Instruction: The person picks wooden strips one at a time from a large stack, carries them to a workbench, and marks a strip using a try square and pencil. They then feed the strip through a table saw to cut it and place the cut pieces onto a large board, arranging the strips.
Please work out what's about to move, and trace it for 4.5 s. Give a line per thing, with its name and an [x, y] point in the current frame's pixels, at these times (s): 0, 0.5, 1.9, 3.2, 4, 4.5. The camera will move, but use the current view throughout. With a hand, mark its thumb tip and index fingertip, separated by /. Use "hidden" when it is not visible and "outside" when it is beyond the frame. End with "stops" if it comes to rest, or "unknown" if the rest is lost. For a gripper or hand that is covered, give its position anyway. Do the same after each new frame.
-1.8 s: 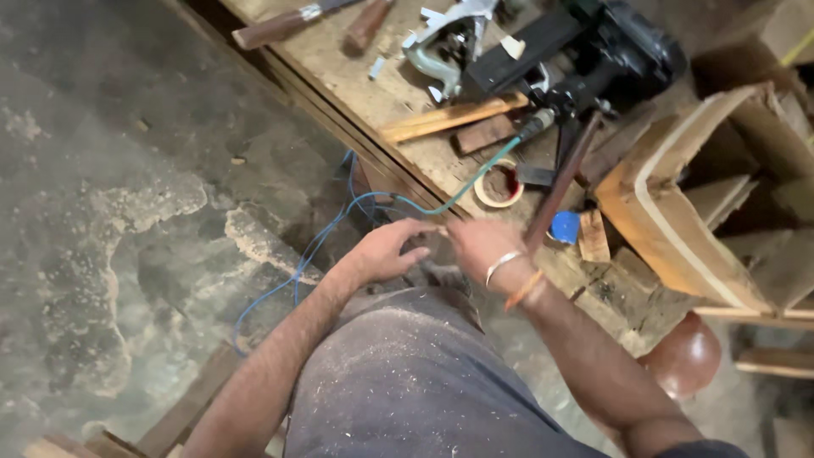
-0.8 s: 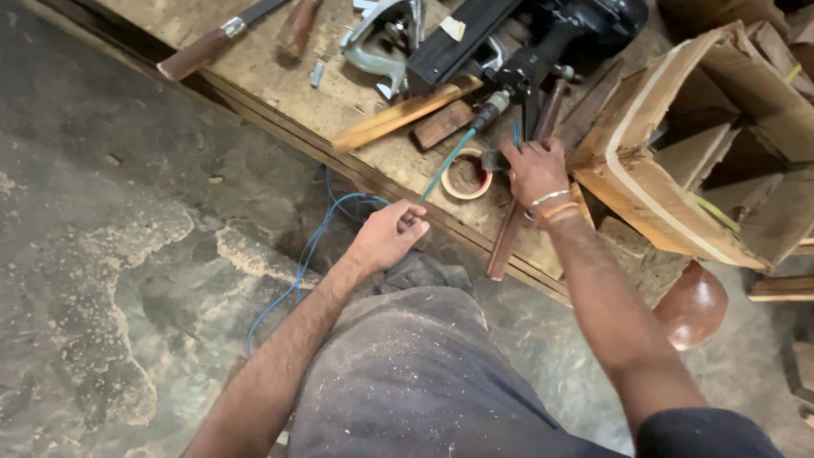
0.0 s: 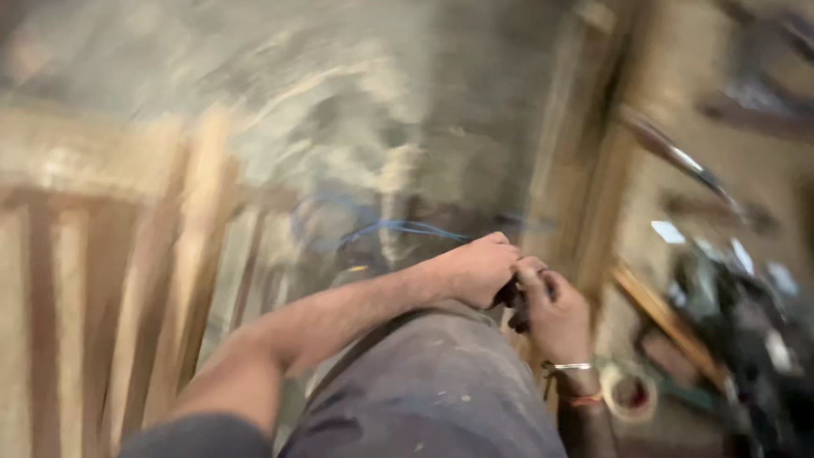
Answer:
blue pencil: [457, 271] [324, 179] [273, 101] [226, 127] [270, 99] [295, 82]
black try square: [511, 293] [277, 191] [223, 139] [219, 135] [220, 135] [268, 84]
left hand: [501, 297]/[522, 286] [263, 207]/[249, 198] [210, 163]/[199, 142] [208, 158]/[196, 137] [209, 155]/[191, 138] [204, 229]/[193, 232]
right hand: [528, 274]/[524, 284] [311, 198]/[321, 195] [260, 115]/[265, 115] [237, 122]/[220, 120] [260, 149]/[259, 138] [294, 108]/[300, 101]

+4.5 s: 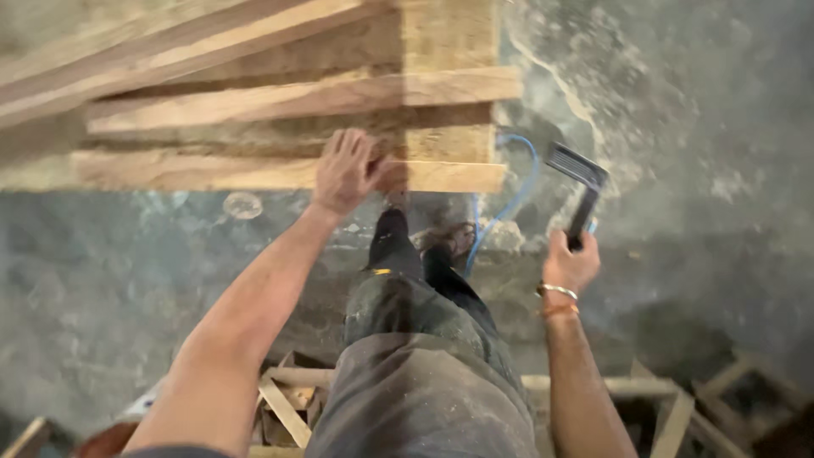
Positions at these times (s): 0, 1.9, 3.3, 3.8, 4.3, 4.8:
blue pencil: [593, 226] [598, 172] [569, 100] [566, 116] [586, 93] [578, 83]
black try square: [588, 193] [637, 145] [550, 74] [555, 76] [566, 78] [565, 77]
wooden strip with wavy grain: [305, 100] [229, 38] [355, 88] stops
left hand: [391, 162]/[384, 148] outside [524, 105]/[541, 43] [528, 106]/[536, 48] [534, 99]/[546, 41] [537, 97]/[547, 41]
right hand: [559, 227]/[569, 228] [571, 171]/[584, 185] [547, 106]/[550, 117] [551, 117]/[553, 126] [587, 107]/[594, 84] [583, 92]/[586, 69]

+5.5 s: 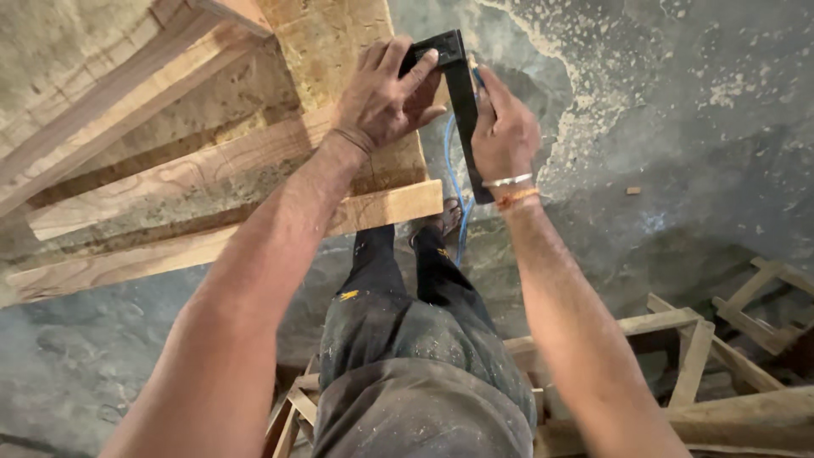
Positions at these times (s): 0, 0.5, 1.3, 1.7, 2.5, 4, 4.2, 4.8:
blue pencil: [477, 76] [494, 79] [504, 105] [494, 135] [431, 158] [765, 137] outside outside
black try square: [460, 92] [461, 95] [457, 88] [315, 75] [289, 38] [289, 38] [289, 38] hidden
wooden strip with wavy grain: [254, 149] [254, 149] [254, 149] [254, 149] [232, 223] [499, 122] [568, 58] outside
pale wooden strip: [229, 240] [229, 240] [229, 240] [229, 240] [233, 247] [522, 134] [600, 65] hidden
left hand: [440, 113]/[433, 52] [435, 113]/[433, 52] [415, 93]/[419, 61] [271, 114]/[259, 97] [231, 250]/[204, 218] [484, 170]/[487, 125] [573, 100]/[564, 55] outside
right hand: [487, 94]/[485, 69] [499, 94]/[491, 75] [469, 144]/[480, 120] [445, 170]/[470, 136] [417, 220]/[424, 170] [763, 112]/[760, 98] outside outside

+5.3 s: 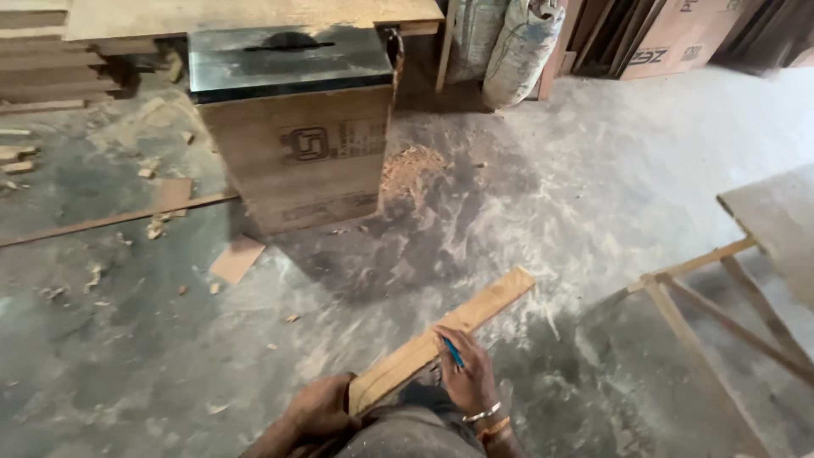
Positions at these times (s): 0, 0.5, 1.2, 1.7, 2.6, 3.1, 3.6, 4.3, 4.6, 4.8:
blue pencil: [453, 352] [480, 169] hidden hidden hidden hidden hidden hidden hidden hidden
wooden strip with wavy grain: [382, 379] [436, 196] [430, 56] [394, 27] outside outside outside [426, 52] [415, 81] [401, 98]
left hand: [362, 422]/[358, 392] [429, 224]/[417, 212] [439, 50]/[423, 53] [414, 22]/[391, 28] outside outside outside [432, 42]/[415, 45] [413, 83]/[400, 83] [401, 96]/[388, 97]
right hand: [439, 340]/[439, 330] [468, 162]/[461, 153] [531, 128]/[533, 132] [488, 71]/[490, 77] outside outside outside [414, 7]/[393, 1] [402, 32]/[381, 28] [389, 50]/[370, 48]

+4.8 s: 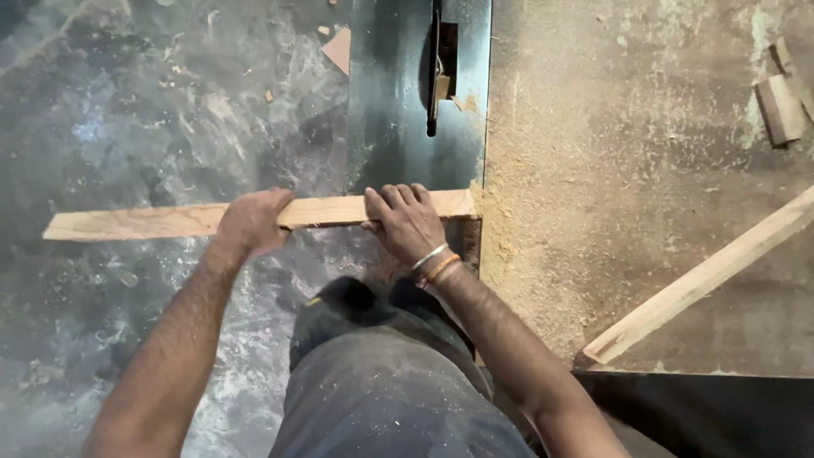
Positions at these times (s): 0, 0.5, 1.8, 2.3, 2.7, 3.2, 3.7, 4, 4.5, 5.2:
wooden strip with wavy grain: [265, 214] [241, 135] [241, 102] [240, 97] [238, 88] [240, 82] [217, 88] [252, 129] [222, 123] [238, 102]
left hand: [292, 224]/[293, 203] [272, 148]/[276, 133] [273, 123]/[276, 110] [273, 115]/[278, 101] [277, 105]/[278, 91] [277, 94]/[274, 83] [233, 103]/[237, 82] [271, 137]/[274, 116] [254, 131]/[261, 116] [269, 114]/[275, 98]
right hand: [366, 227]/[371, 193] [346, 154]/[357, 125] [345, 125]/[360, 102] [347, 118]/[362, 95] [348, 112]/[363, 86] [351, 106]/[365, 79] [320, 109]/[321, 67] [362, 152]/[361, 110] [361, 169]/[363, 131] [368, 162]/[375, 123]

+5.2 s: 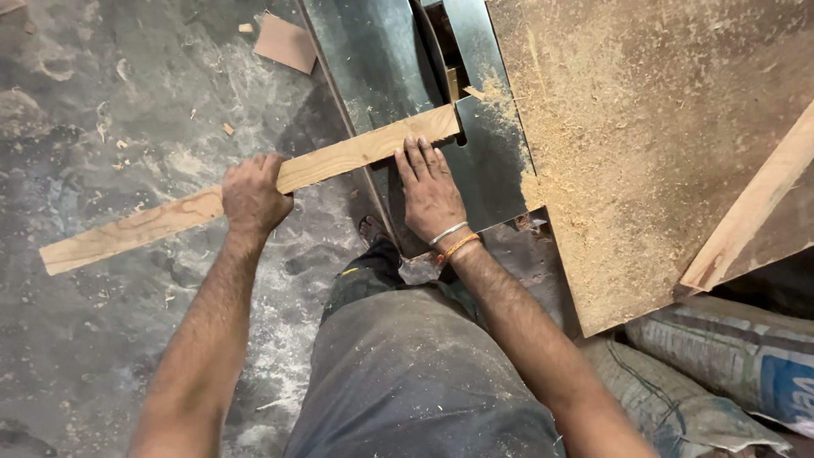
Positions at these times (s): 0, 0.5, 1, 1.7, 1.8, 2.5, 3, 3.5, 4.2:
wooden strip with wavy grain: [254, 190] [248, 181] [241, 175] [235, 183] [234, 182] [236, 188] [225, 259] [652, 118] [697, 107]
pale wooden strip: [767, 184] [767, 184] [767, 184] [767, 184] [767, 184] [767, 184] [767, 184] [767, 184] outside
left hand: [283, 180]/[283, 163] [276, 174]/[276, 156] [273, 166]/[272, 148] [273, 170]/[269, 154] [271, 169]/[268, 153] [271, 175]/[269, 156] [306, 261]/[315, 248] [618, 300]/[642, 280] [600, 313]/[601, 300]
right hand: [407, 187]/[400, 147] [412, 176]/[397, 135] [410, 169]/[394, 126] [408, 169]/[393, 127] [408, 168]/[393, 126] [403, 165]/[389, 122] [431, 287]/[443, 256] [605, 258]/[631, 247] [723, 207]/[700, 199]

